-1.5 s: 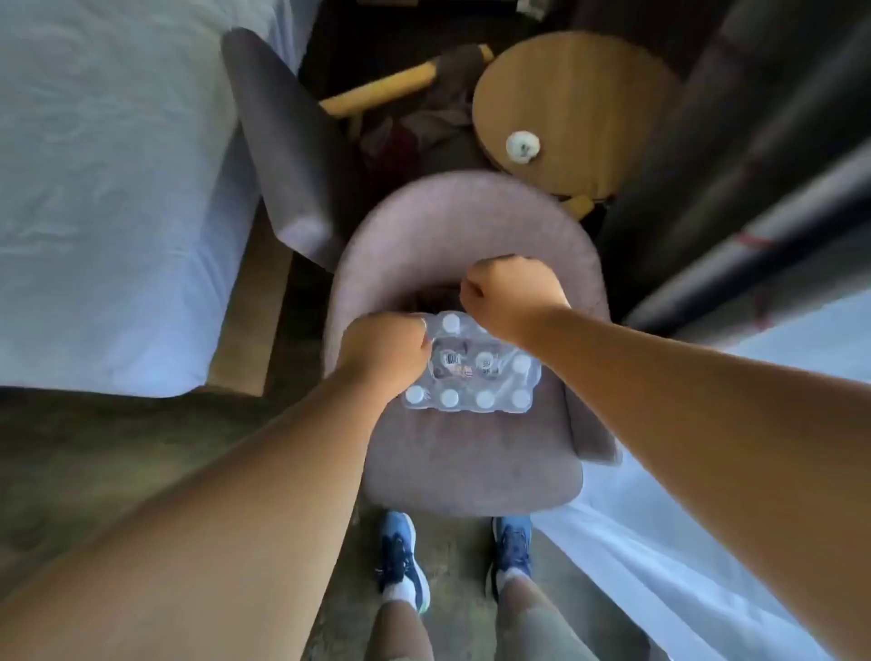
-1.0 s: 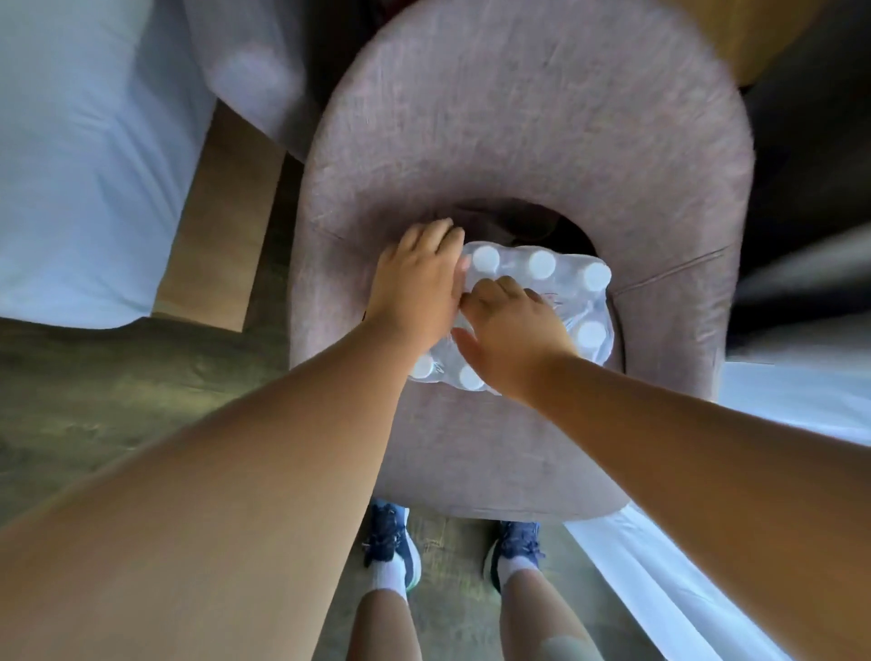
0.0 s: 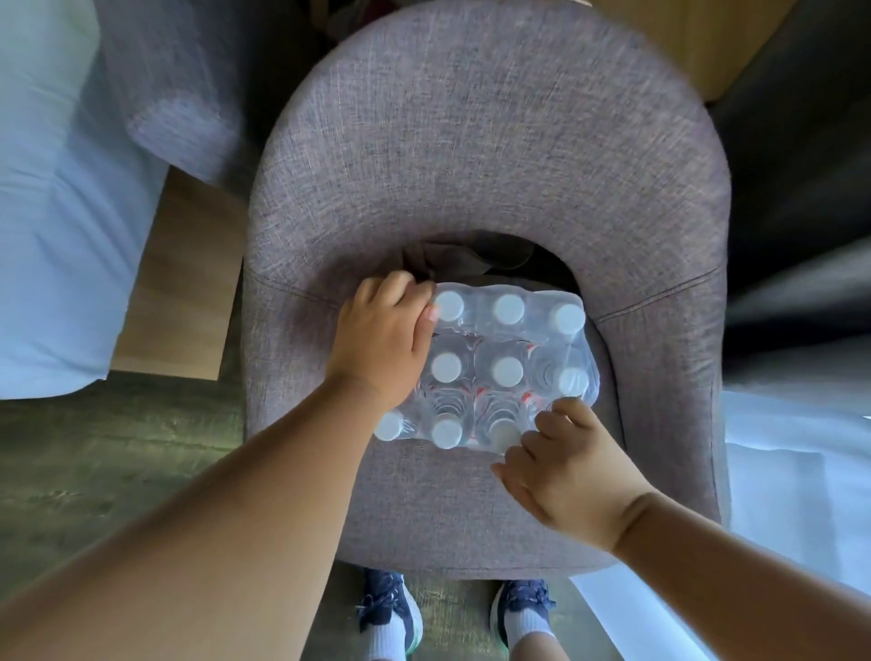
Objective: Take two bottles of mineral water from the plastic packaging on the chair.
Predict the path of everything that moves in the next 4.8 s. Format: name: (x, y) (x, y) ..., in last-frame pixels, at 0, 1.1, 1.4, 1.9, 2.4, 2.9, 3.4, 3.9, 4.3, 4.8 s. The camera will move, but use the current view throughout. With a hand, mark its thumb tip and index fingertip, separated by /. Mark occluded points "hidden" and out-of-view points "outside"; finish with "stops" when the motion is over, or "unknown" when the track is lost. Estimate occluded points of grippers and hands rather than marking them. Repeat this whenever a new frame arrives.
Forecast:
clear water bottle with red and white label: (446, 373) (456, 369) (469, 283) (480, 304) (480, 311) (485, 305) (439, 307) (433, 310) (433, 312) (441, 319)
clear water bottle with red and white label: (505, 377) (505, 377) (505, 377) (505, 377) (505, 377) (510, 373) (515, 368) (522, 363) (525, 306) (517, 319)
plastic-wrapped pack of water bottles: (487, 368) (470, 373) (475, 374) (486, 380) stops
left hand: (425, 304)/(420, 294) (422, 308)/(422, 302) (421, 303)/(426, 302) (420, 273)/(426, 265) (511, 341)/(459, 334) (518, 375)/(485, 336) (478, 344)/(460, 326) (472, 340)/(455, 321) (466, 342)/(456, 329) (478, 352)/(463, 325)
right hand: (502, 450)/(543, 467) (473, 374)/(470, 369) (488, 216)/(499, 205) (508, 221)/(510, 219) (503, 223)/(496, 210) (514, 226)/(521, 200) (494, 386)/(492, 346) (521, 384)/(532, 349) (526, 171)/(548, 217) (550, 289)/(530, 314)

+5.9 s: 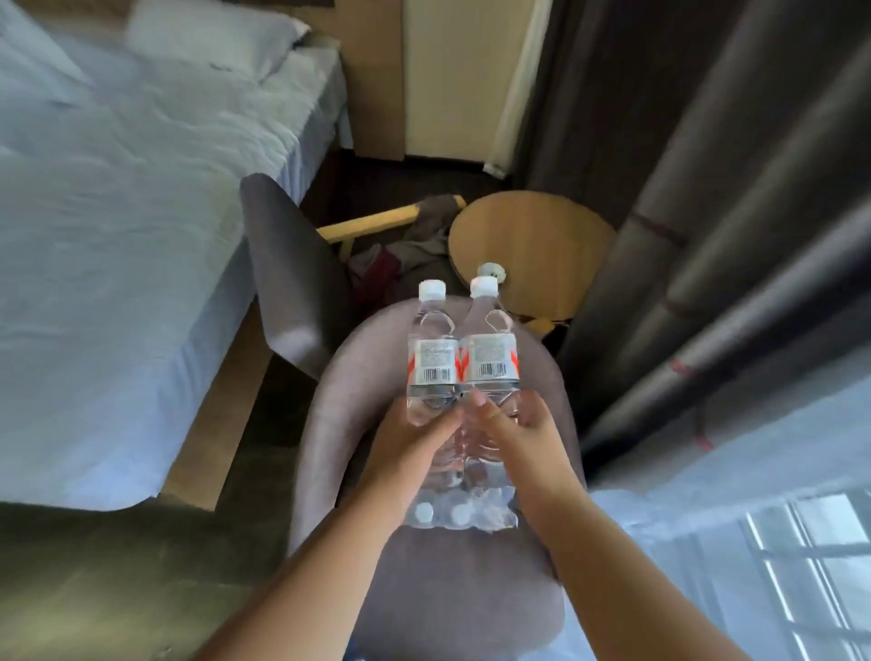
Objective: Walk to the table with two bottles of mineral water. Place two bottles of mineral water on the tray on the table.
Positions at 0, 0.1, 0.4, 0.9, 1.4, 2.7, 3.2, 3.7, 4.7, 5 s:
clear water bottle with red and white label: (434, 382) (441, 347) (550, 112) hidden hidden hidden hidden hidden hidden hidden
clear water bottle with red and white label: (490, 379) (510, 340) (711, 188) hidden (564, 99) hidden hidden hidden hidden hidden
left hand: (478, 395)/(471, 382) (487, 363)/(479, 341) (645, 104)/(608, 111) unknown
right hand: (469, 394)/(470, 398) (486, 357)/(486, 353) (739, 205)/(662, 230) unknown

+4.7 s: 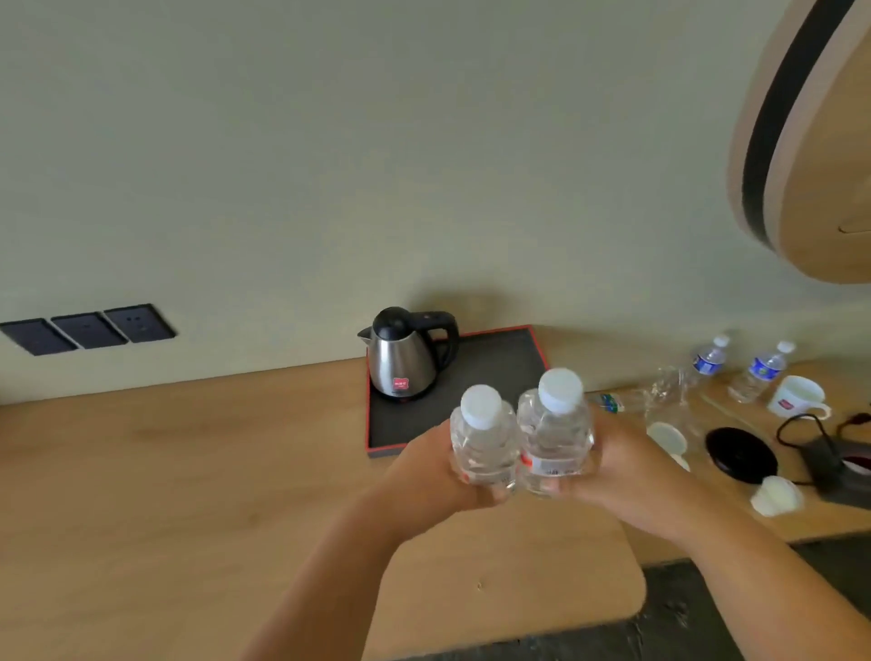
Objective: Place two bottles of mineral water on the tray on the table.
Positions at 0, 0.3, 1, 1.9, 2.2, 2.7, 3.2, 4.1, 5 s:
clear water bottle with red and white label: (485, 444) (485, 452) (484, 468) (502, 454) (506, 452) (508, 454) (507, 441) (508, 306) (505, 309)
clear water bottle with red and white label: (554, 433) (537, 445) (531, 459) (521, 454) (524, 455) (531, 449) (540, 434) (532, 303) (528, 300)
left hand: (504, 497)/(498, 453) (497, 487)/(492, 454) (500, 492)/(484, 448) (498, 446)/(497, 428) (490, 448)/(494, 432) (498, 438)/(498, 424) (501, 414)/(498, 408) (504, 290)/(500, 291) (500, 293)/(503, 276)
right hand: (535, 483)/(529, 421) (528, 484)/(515, 439) (524, 490)/(514, 451) (531, 440)/(531, 427) (532, 436)/(527, 425) (530, 434)/(521, 424) (537, 416)/(536, 411) (534, 289)/(537, 291) (521, 277)/(521, 273)

